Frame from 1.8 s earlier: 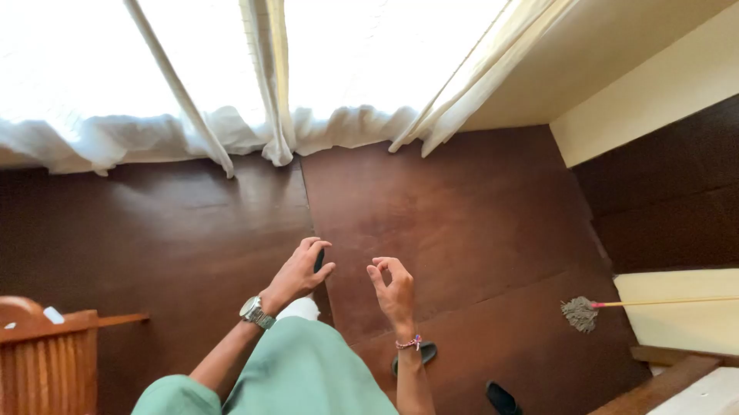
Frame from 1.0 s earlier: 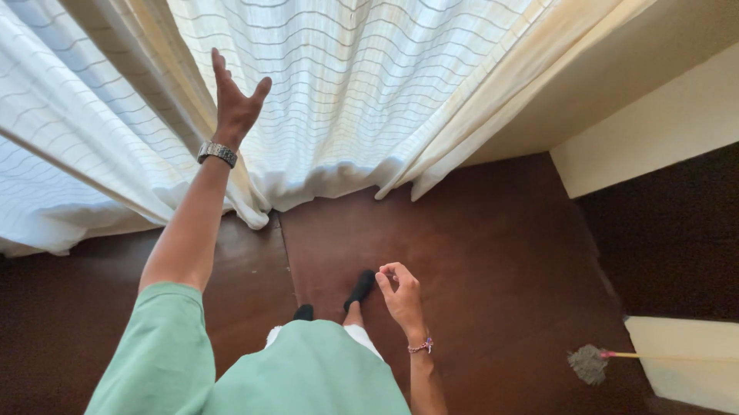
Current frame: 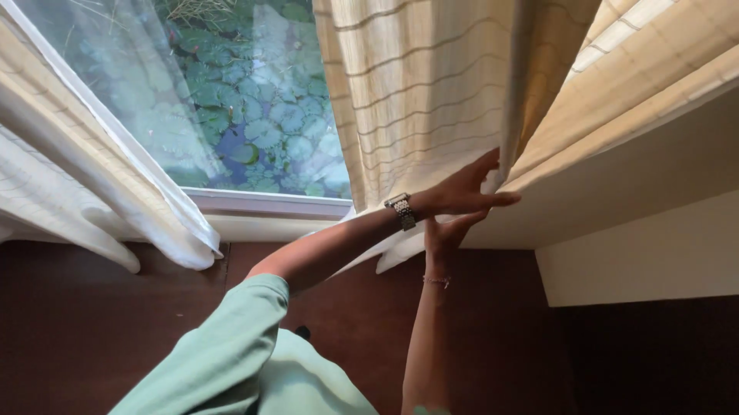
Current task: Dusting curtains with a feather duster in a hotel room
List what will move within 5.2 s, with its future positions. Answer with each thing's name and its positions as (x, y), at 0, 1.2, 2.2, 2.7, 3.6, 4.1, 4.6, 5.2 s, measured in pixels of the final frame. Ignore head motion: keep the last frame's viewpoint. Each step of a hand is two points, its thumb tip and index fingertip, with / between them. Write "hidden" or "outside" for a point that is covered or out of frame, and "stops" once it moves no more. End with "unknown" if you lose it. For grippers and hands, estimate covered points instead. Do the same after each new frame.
cream striped curtain: (462, 104) (518, 77) (294, 114) (142, 292) stops
left hand: (521, 199)/(516, 141) (398, 158)/(397, 90) (161, 367)/(134, 363) outside outside unknown
right hand: (436, 213)/(484, 206) (548, 157)/(552, 165) (272, 369)/(270, 360) (208, 372)/(212, 362) unknown

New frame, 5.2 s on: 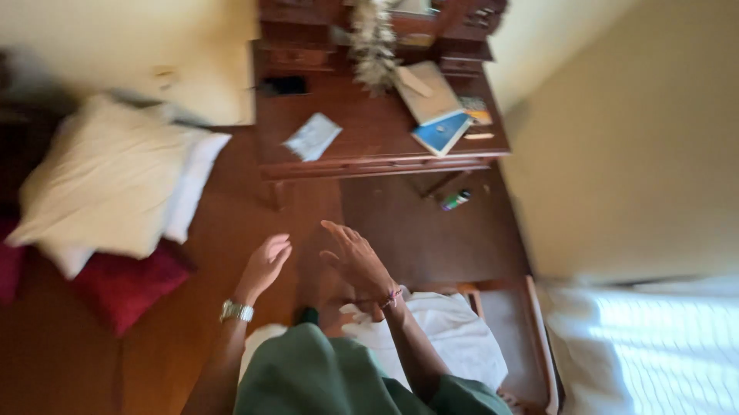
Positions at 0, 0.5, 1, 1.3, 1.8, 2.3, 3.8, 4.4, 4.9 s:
feather duster: (372, 40) (372, 40) outside outside (443, 193) outside outside outside outside
left hand: (291, 250)/(285, 237) (361, 70)/(359, 67) outside outside (397, 239)/(399, 238) outside outside outside outside
right hand: (322, 260)/(323, 227) (381, 180)/(384, 173) (379, 99)/(387, 98) (390, 130)/(396, 131) (346, 268)/(360, 260) outside outside outside outside

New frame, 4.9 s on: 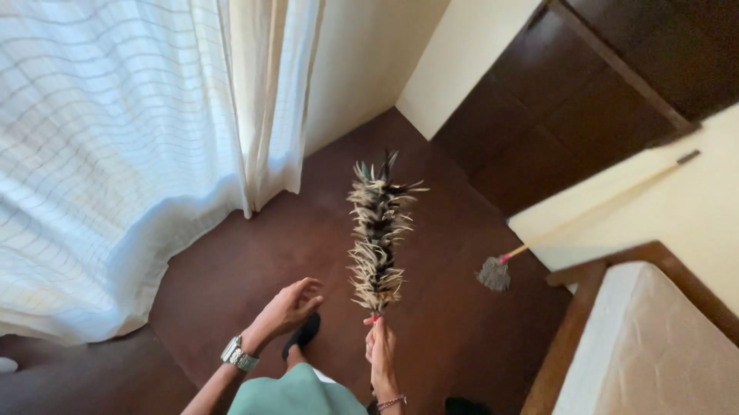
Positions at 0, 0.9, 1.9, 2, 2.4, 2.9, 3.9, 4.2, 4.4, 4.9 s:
cream striped curtain: (144, 138) (144, 138) outside outside outside outside outside outside outside outside
feather duster: (376, 244) (321, 55) (302, 86) (291, 56) outside (320, 99) (283, 3) outside (327, 111) outside
left hand: (322, 301)/(323, 290) (288, 46)/(285, 36) outside outside outside (266, 32)/(248, 13) (250, 28)/(228, 7) outside outside outside
right hand: (379, 319)/(365, 325) (350, 87)/(351, 102) (337, 77)/(338, 83) (334, 46)/(337, 54) outside (346, 89)/(350, 93) (333, 28)/(335, 38) (326, 24)/(326, 33) (346, 107)/(350, 111) (370, 9)/(373, 25)

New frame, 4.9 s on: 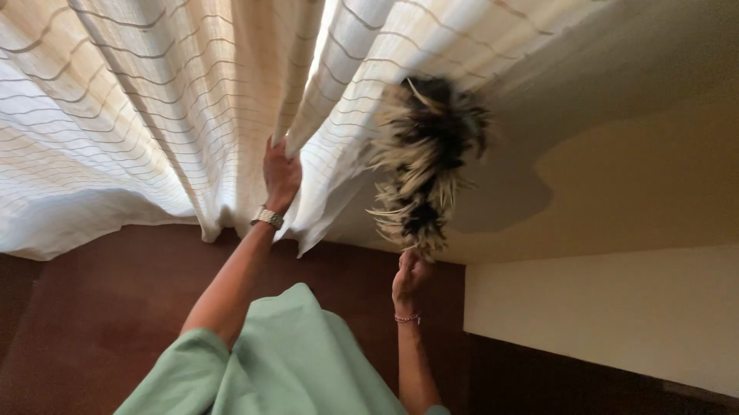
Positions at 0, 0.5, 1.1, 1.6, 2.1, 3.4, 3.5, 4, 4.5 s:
cream striped curtain: (266, 104) (162, 108) (166, 110) (170, 102) (220, 99) (164, 73) (157, 74) (167, 88) (176, 59)
feather duster: (420, 173) (294, 218) (457, 86) (279, 274) (475, 113) (269, 261) (257, 239) (326, 97) (281, 193)
left hand: (292, 153)/(292, 142) (211, 179)/(208, 191) (197, 184)/(196, 175) (203, 179)/(194, 161) (251, 177)/(246, 166) (173, 207)/(186, 184) (173, 211)/(186, 186) (187, 209)/(201, 185) (175, 206)/(194, 184)
right hand: (409, 252)/(399, 269) (334, 256)/(339, 261) (388, 199)/(378, 222) (311, 293)/(315, 299) (385, 211)/(371, 234) (300, 280)/(304, 283) (298, 271)/(301, 272) (329, 214)/(327, 227) (315, 248)/(315, 255)

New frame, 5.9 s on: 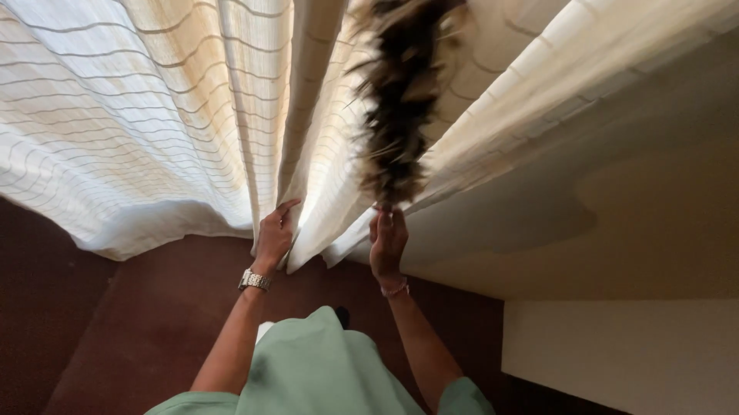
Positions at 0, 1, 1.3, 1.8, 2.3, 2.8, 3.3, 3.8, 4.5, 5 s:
cream striped curtain: (283, 115) (278, 137) (272, 144) (284, 141) (322, 145) (266, 141) (284, 144) (292, 140) (292, 141) (291, 118)
feather duster: (396, 104) (322, 211) (414, 162) (340, 280) (338, 267) (322, 209) (310, 306) (305, 252) (372, 197) (347, 241)
left hand: (288, 214)/(300, 198) (260, 217)/(268, 188) (267, 213)/(271, 188) (295, 211)/(284, 180) (359, 242)/(360, 224) (255, 189)/(257, 184) (274, 193)/(271, 187) (276, 198)/(267, 186) (268, 204)/(261, 194) (295, 224)/(288, 190)
right hand: (385, 212)/(374, 225) (360, 279)/(355, 283) (379, 254)/(369, 259) (367, 327)/(369, 332) (360, 294)/(360, 303) (372, 271)/(369, 276) (337, 313)/(343, 320) (351, 295)/(351, 299) (377, 283)/(369, 291) (358, 299)/(352, 312)

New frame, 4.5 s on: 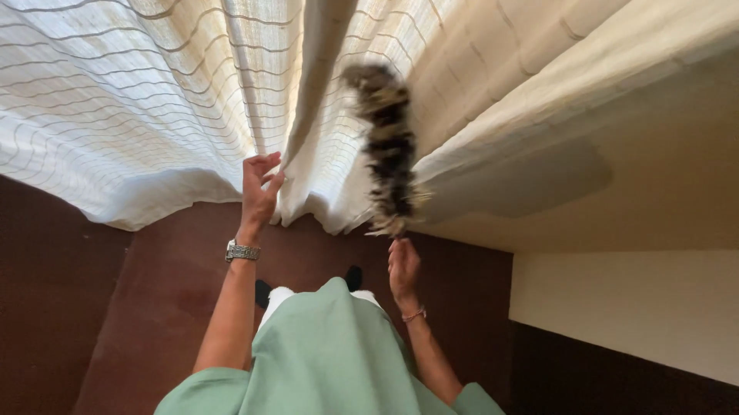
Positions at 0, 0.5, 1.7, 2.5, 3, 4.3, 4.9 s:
cream striped curtain: (294, 98) (291, 72) (233, 87) (233, 87) (233, 87) (233, 87) (239, 92)
feather duster: (389, 156) (365, 203) (337, 185) (274, 196) (314, 157) (281, 234) (252, 149)
left hand: (284, 172)/(275, 162) (313, 191)/(302, 155) (229, 294)/(227, 276) (109, 200)/(121, 191) (111, 185)/(127, 178) (231, 141)/(206, 105) (202, 129)/(196, 132)
right hand: (400, 244)/(391, 253) (381, 260)/(375, 273) (362, 301)/(353, 300) (287, 267)/(283, 281) (300, 242)/(302, 252) (303, 285)/(300, 301) (268, 223)/(272, 236)

